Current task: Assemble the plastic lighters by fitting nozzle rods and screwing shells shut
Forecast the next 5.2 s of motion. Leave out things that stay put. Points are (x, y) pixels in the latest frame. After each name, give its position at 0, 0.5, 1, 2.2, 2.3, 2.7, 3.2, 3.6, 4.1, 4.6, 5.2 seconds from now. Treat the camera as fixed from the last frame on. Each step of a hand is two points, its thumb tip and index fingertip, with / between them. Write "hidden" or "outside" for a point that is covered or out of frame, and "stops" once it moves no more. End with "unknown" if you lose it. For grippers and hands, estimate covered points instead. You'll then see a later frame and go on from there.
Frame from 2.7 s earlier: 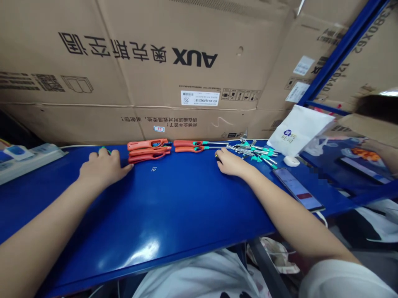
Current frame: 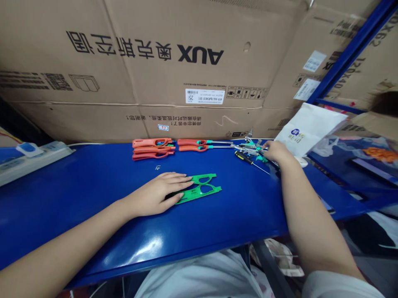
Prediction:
green lighter shell half (base): (196, 194) (194, 191) (190, 192) stops
green lighter shell half (cover): (195, 179) (195, 177) (187, 177) stops
metal nozzle rod with wires: hidden (264, 148) (252, 139) (216, 165) (213, 166) (209, 163) (204, 178) (206, 181) (204, 188) (206, 182) (208, 187)
left hand: (182, 195)/(198, 185) (179, 193)/(195, 182) (176, 189)/(193, 183) (185, 199)/(194, 189) (185, 200)/(193, 190) (182, 185)/(185, 173) (183, 188)/(189, 178) (183, 188)/(188, 184) (183, 188)/(189, 186) (183, 186)/(188, 186) (183, 190)/(187, 188)

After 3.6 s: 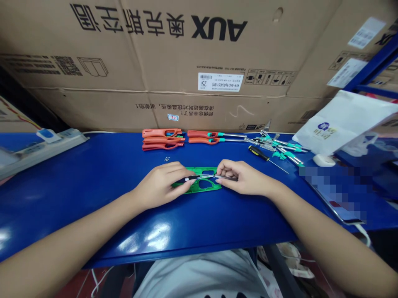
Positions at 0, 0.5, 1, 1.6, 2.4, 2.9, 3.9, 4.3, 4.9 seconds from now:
metal nozzle rod with wires: (217, 176) (215, 184) (217, 178) (219, 182) (218, 184) (219, 183) (216, 185) (213, 184) (210, 187)
right hand: (216, 181)/(218, 179) (217, 186)/(216, 186) (219, 180)/(217, 179) (223, 184)/(218, 185) (222, 182)/(219, 186) (221, 182)/(225, 187) (216, 185)/(217, 179) (214, 185)/(210, 184) (213, 190)/(210, 191)

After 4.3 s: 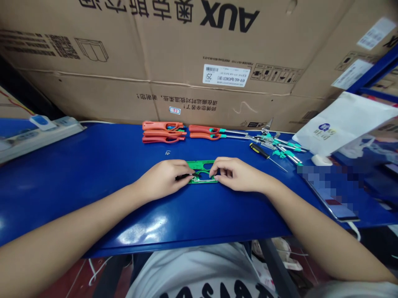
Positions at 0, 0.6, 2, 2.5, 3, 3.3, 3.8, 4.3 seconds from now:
green lighter shell half (base): (197, 179) (196, 179) (196, 183) (197, 183) (197, 182) (197, 183) (197, 185) (197, 188)
metal nozzle rod with wires: (214, 180) (211, 182) (206, 185) (206, 185) (207, 185) (207, 186) (214, 185) (211, 188)
left hand: (192, 177)/(197, 177) (193, 177)/(196, 177) (198, 188)/(205, 176) (200, 187)/(204, 176) (195, 186)/(204, 175) (196, 187)/(206, 175) (195, 190)/(203, 185) (195, 193)/(203, 189)
right hand: (215, 180)/(211, 179) (214, 186)/(211, 186) (205, 181)/(196, 181) (205, 180)/(200, 180) (207, 180)/(199, 181) (207, 180)/(199, 182) (216, 191)/(210, 188) (216, 192)/(212, 195)

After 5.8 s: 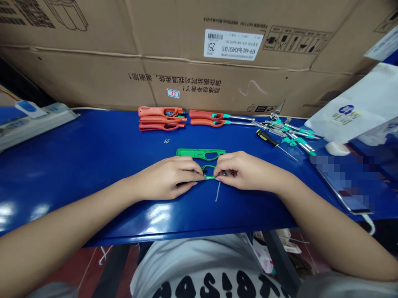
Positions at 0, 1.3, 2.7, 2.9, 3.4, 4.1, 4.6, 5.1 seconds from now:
metal nozzle rod with wires: (218, 175) (218, 175) (239, 169) stops
teal plastic trigger: hidden hidden hidden hidden hidden (287, 131) (227, 144) (205, 160)
left hand: (196, 182)/(208, 183) (195, 181)/(205, 183) (193, 182)/(202, 184) (193, 182)/(202, 184) (193, 182)/(202, 184) (192, 181)/(200, 183) (196, 177)/(206, 174) (204, 172)/(202, 168)
right hand: (221, 177)/(216, 182) (218, 177)/(217, 180) (281, 137)/(282, 130) (279, 136)/(280, 128) (279, 133)/(283, 125) (285, 140)/(283, 137) (227, 144)/(226, 136) (208, 164)/(212, 157)

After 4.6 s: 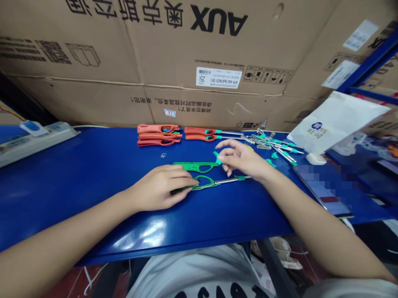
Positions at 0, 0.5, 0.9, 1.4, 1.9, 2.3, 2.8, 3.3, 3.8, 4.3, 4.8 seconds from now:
green lighter shell half (base): (195, 184) (194, 184) (193, 185) (192, 184) (191, 184) (190, 185) (189, 187) (189, 187) (189, 191) stops
metal nozzle rod with wires: (226, 180) (226, 180) hidden hidden hidden hidden hidden hidden (210, 188) (206, 190) (207, 189)
teal plastic trigger: (218, 157) (199, 172) (198, 174) (203, 181) (200, 181) (200, 181) (199, 183) (198, 184) (197, 187) stops
left hand: (190, 188)/(200, 186) (198, 184)/(196, 180) (195, 179)/(196, 181) (189, 183)/(192, 180) (190, 182)/(194, 181) (188, 183)/(194, 182) (188, 184)/(194, 183) (192, 186)/(195, 184) (194, 193)/(193, 187) stops
right hand: (217, 158)/(217, 150) (201, 176)/(205, 170) (201, 182)/(203, 179) (212, 183)/(212, 185) (208, 182)/(208, 185) (206, 184)/(209, 187) (206, 186)/(208, 189) (207, 188)/(209, 192) (209, 192)/(206, 193) (213, 193)/(207, 197) (214, 194)/(209, 198)

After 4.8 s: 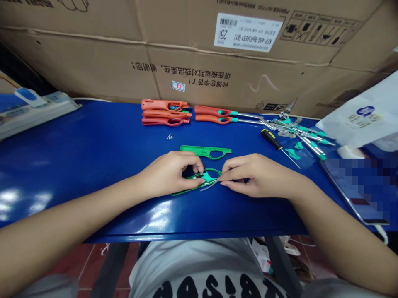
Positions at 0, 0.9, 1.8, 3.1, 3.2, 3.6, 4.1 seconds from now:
green lighter shell half (base): (197, 182) (196, 184) (200, 183) (200, 183) (200, 183) (212, 178) (211, 178)
metal nozzle rod with wires: (218, 179) (221, 179) (278, 168) (278, 168) (278, 168) (279, 167) (281, 165)
clear lighter fuel tank: hidden hidden hidden (215, 172) (215, 169) (204, 151) (210, 160)
left hand: (201, 180)/(200, 176) (201, 180)/(201, 176) (189, 166)/(187, 159) (212, 174)/(211, 170) (210, 172)/(211, 168) (203, 156)/(202, 152) (204, 164)/(206, 155)
right hand: (226, 184)/(220, 188) (228, 184)/(222, 190) (251, 136)/(248, 133) (207, 179)/(203, 167) (210, 178)/(208, 162) (224, 183)/(220, 180) (224, 178)/(222, 179)

